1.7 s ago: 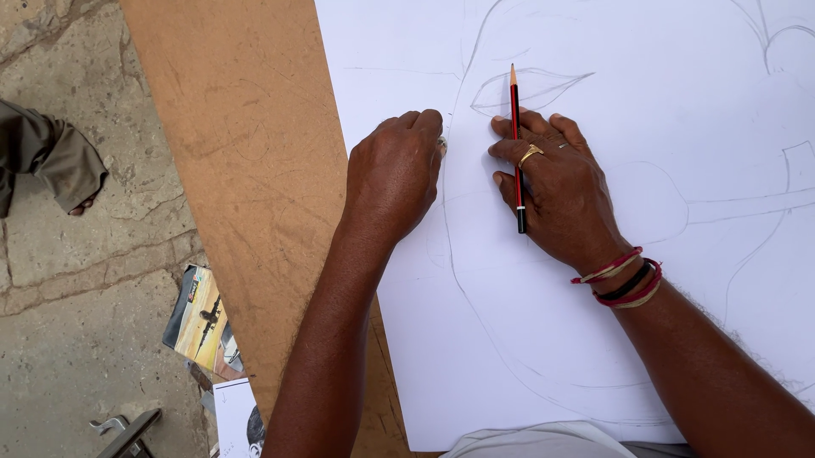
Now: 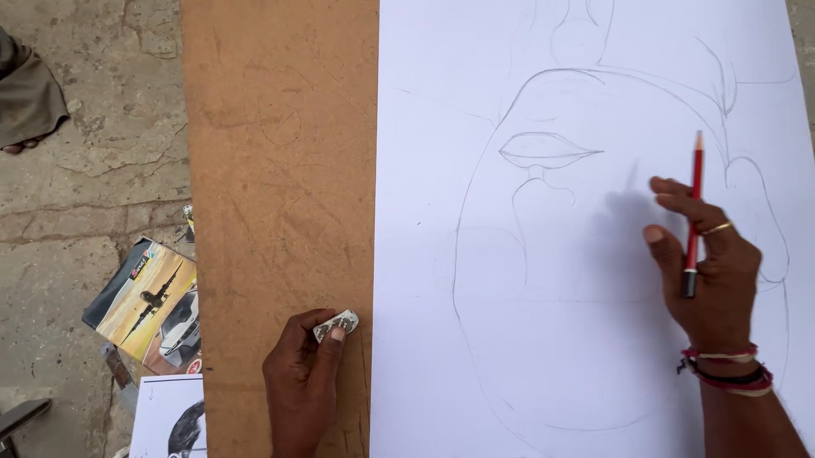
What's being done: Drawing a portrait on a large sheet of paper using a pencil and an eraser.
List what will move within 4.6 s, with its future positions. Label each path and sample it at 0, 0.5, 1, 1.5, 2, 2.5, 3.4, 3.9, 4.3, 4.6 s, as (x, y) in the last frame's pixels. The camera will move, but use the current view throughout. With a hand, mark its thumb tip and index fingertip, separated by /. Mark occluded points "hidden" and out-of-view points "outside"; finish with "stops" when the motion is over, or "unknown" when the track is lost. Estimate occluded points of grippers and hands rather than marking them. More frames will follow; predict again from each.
red and black pencil: (694, 214) (629, 212) (567, 210) (506, 208) (499, 214) (494, 219) (499, 197) (504, 180) (508, 164) (510, 151)
worn white eraser: (336, 326) (364, 257) (342, 200) stops
large white sheet with portrait sketch: (592, 216) (593, 194) (527, 184) (424, 194) stops
left hand: (338, 326)/(336, 316) (366, 257)/(366, 248) (344, 201)/(339, 191) stops

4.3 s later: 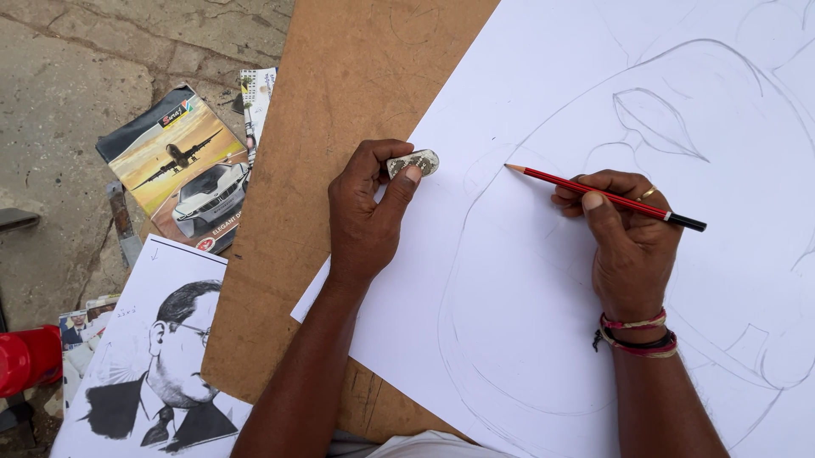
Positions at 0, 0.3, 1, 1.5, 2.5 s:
right hand: (594, 191)/(587, 181) (601, 178)/(595, 170) (610, 181)/(599, 171) (586, 195)/(579, 183) (596, 190)/(586, 176)

